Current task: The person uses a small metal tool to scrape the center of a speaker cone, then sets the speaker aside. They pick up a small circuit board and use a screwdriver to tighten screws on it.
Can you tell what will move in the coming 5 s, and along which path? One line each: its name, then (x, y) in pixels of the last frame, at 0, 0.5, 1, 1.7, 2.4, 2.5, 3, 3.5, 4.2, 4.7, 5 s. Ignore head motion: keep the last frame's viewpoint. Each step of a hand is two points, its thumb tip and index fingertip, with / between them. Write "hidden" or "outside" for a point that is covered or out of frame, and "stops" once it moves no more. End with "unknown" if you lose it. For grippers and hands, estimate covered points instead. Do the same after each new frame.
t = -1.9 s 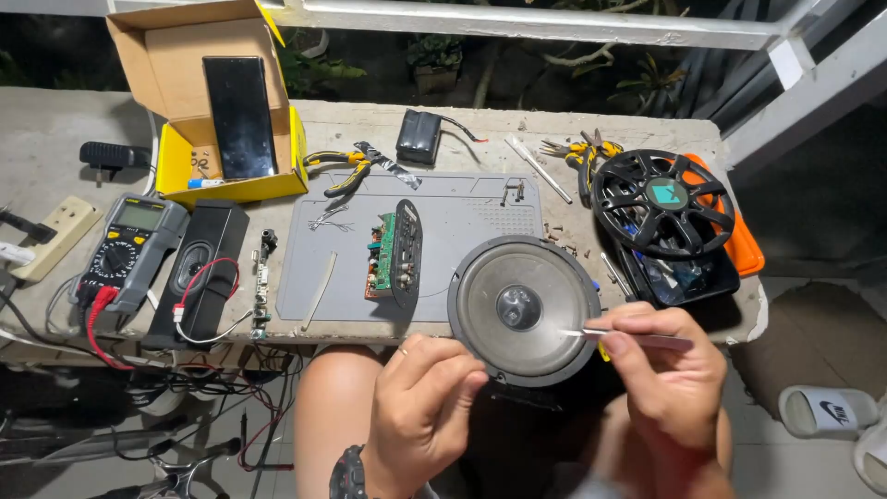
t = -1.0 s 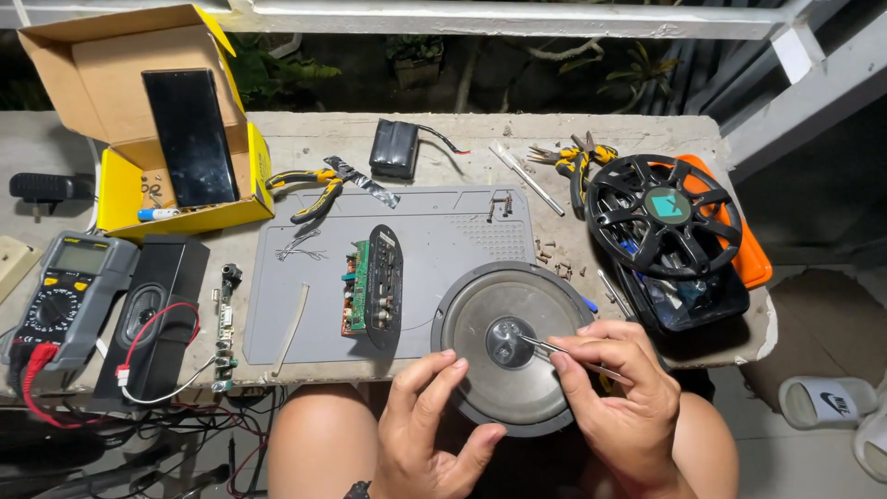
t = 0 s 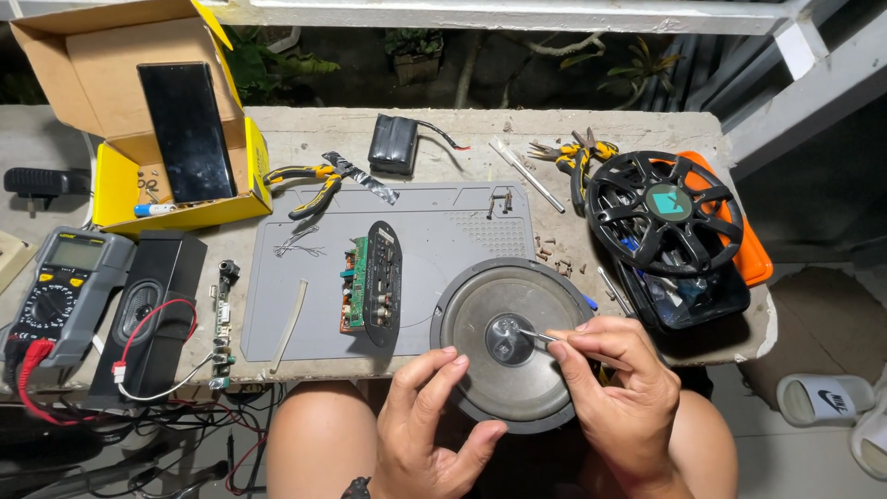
metal tweezers: (575, 351) (575, 354) (573, 353) (576, 350) (575, 351) (574, 351) (574, 349) (574, 347) (595, 353) (604, 432) (591, 447)
left hand: (497, 421)/(461, 362) (497, 422)/(462, 363) (498, 423)/(461, 365) (499, 424)/(460, 364) (498, 424)/(462, 364) (499, 423)/(462, 363) (498, 424)/(461, 364) (497, 424)/(460, 364) (485, 404)/(447, 358) (529, 458)/(532, 444) outside/(512, 491)
right hand: (556, 342)/(569, 342) (559, 351)/(571, 346) (556, 346)/(571, 346) (561, 344)/(574, 344) (557, 346)/(570, 343) (557, 346)/(569, 343) (556, 343)/(572, 343) (558, 340)/(575, 341) (580, 349)/(597, 348) (592, 439)/(605, 424) (565, 458)/(555, 442)

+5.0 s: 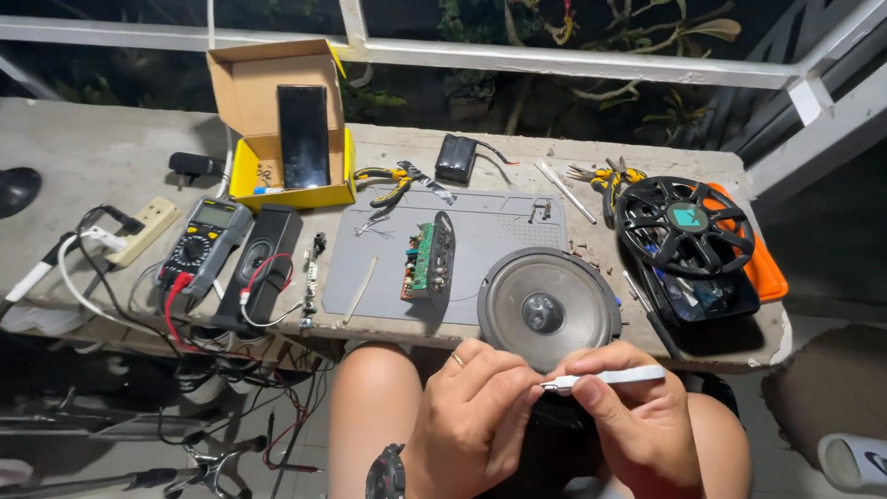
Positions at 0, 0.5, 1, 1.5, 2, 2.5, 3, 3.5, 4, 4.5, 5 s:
metal tweezers: (603, 378) (635, 374) (621, 378) (617, 370) (596, 310) (588, 313) (581, 314) (581, 313) (582, 313) (583, 314) (591, 307)
left hand: (534, 386)/(539, 381) (495, 388)/(493, 404) (525, 399)/(536, 388) (521, 377)/(530, 383) (504, 316)/(491, 283) (499, 324)/(487, 281) (499, 325)/(488, 282) (500, 324)/(489, 282) (500, 324)/(489, 282) (503, 323)/(508, 294) (506, 326)/(508, 296)
right hand: (582, 385)/(574, 375) (620, 377)/(611, 369) (609, 380)/(597, 368) (596, 375)/(591, 363) (576, 310)/(579, 299) (565, 316)/(578, 308) (559, 313)/(572, 307) (559, 312)/(572, 309) (561, 314)/(575, 309) (562, 313)/(576, 310) (568, 311)/(582, 302)

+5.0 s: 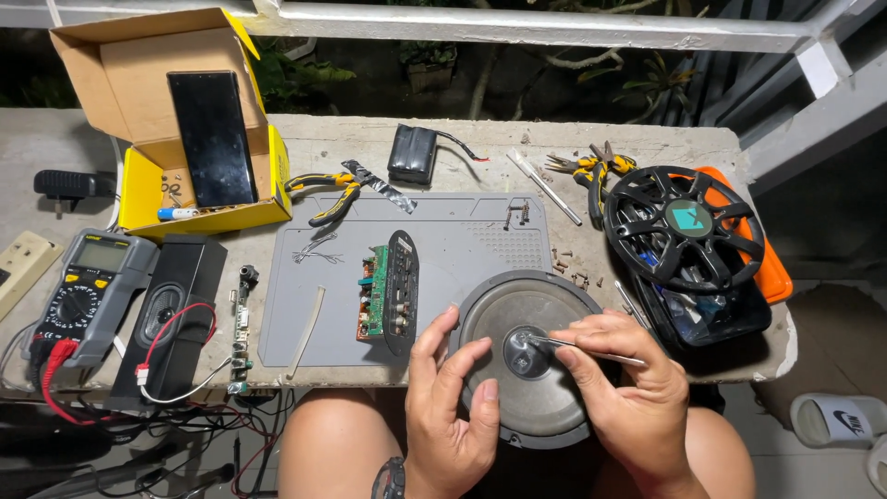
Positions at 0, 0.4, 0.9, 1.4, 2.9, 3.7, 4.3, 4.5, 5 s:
metal tweezers: (586, 349) (601, 404) (688, 357) (582, 346) (581, 351) stops
left hand: (485, 384)/(485, 343) (529, 416)/(533, 394) (430, 396)/(434, 424) (543, 421)/(525, 369) (541, 413)/(520, 373) (544, 419)/(526, 369) stops
right hand: (559, 353)/(576, 346) (566, 415)/(580, 396) (672, 356)/(689, 347) (560, 349)/(563, 336) (556, 354)/(569, 349) (558, 352)/(570, 347) (557, 355)/(563, 347) stops

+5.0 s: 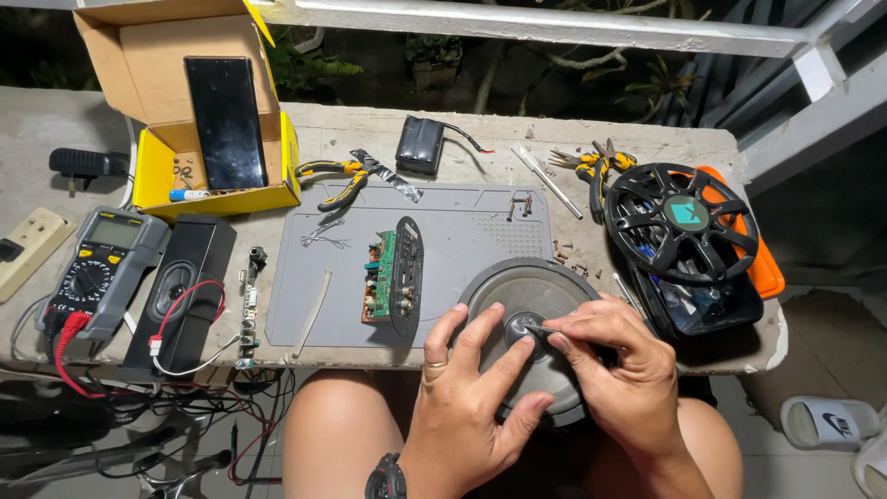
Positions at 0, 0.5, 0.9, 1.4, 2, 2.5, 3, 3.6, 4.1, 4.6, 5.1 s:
metal tweezers: (575, 337) (583, 329) (578, 328) (577, 329) (583, 328) (643, 355) (620, 458) (735, 397) (597, 370) (585, 365) (584, 364)
left hand: (547, 395)/(529, 345) (547, 395)/(532, 345) (548, 394)/(530, 344) (548, 395)/(531, 345) (547, 395)/(531, 345) (524, 383)/(501, 347) (552, 488)/(549, 476) (414, 452)/outside (483, 422)/(478, 428) (496, 416)/(492, 420) (496, 416)/(493, 420)
right hand: (551, 338)/(562, 334) (559, 330)/(568, 323) (554, 329)/(561, 320) (551, 329)/(562, 325) (560, 328)/(570, 323) (618, 360)/(638, 347) (604, 464)/(606, 453) (739, 388)/(736, 390) (575, 367)/(581, 358) (564, 362)/(570, 355) (563, 362)/(572, 354)

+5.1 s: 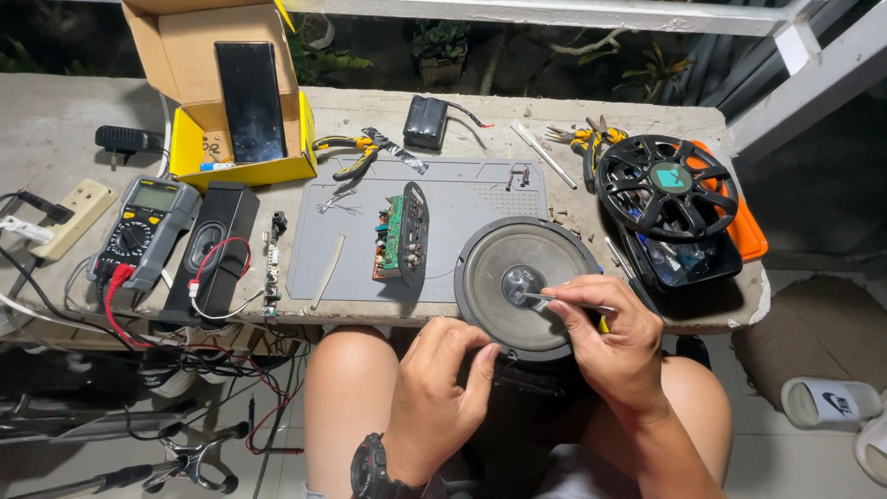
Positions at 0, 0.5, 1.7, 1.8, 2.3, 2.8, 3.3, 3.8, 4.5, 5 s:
metal tweezers: (568, 302) (594, 332) (629, 319) (614, 296) (567, 273) stops
left hand: (489, 345)/(486, 348) (530, 355)/(523, 322) (486, 345)/(490, 349) (453, 322)/(453, 333) (487, 332)/(452, 279) (500, 340)/(450, 277) stops
right hand: (550, 302)/(557, 294) (572, 343)/(580, 329) (611, 320)/(613, 315) (600, 297)/(605, 290) (553, 273)/(555, 268) (552, 278)/(557, 273) (564, 277)/(571, 272) (553, 276)/(557, 270) (556, 276)/(563, 272) (560, 278)/(564, 271)

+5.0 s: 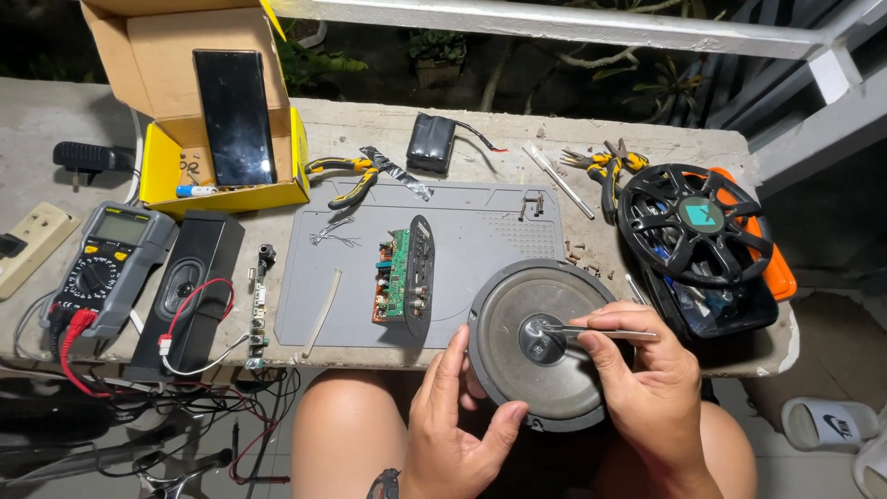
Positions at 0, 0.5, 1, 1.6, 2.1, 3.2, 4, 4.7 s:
metal tweezers: (600, 333) (597, 335) (598, 330) (598, 329) (599, 328) (601, 324) (646, 373) (703, 440)
left hand: (520, 405)/(460, 330) (521, 405)/(462, 330) (521, 403)/(462, 329) (523, 405)/(462, 330) (524, 406)/(462, 331) (522, 405)/(462, 329) (530, 409)/(505, 359) outside
right hand: (588, 334)/(592, 327) (579, 336)/(587, 332) (581, 330)/(585, 325) (585, 327)/(587, 324) (589, 328)/(593, 324) (588, 323)/(597, 320) (635, 378)/(638, 364) (698, 443)/(690, 414)

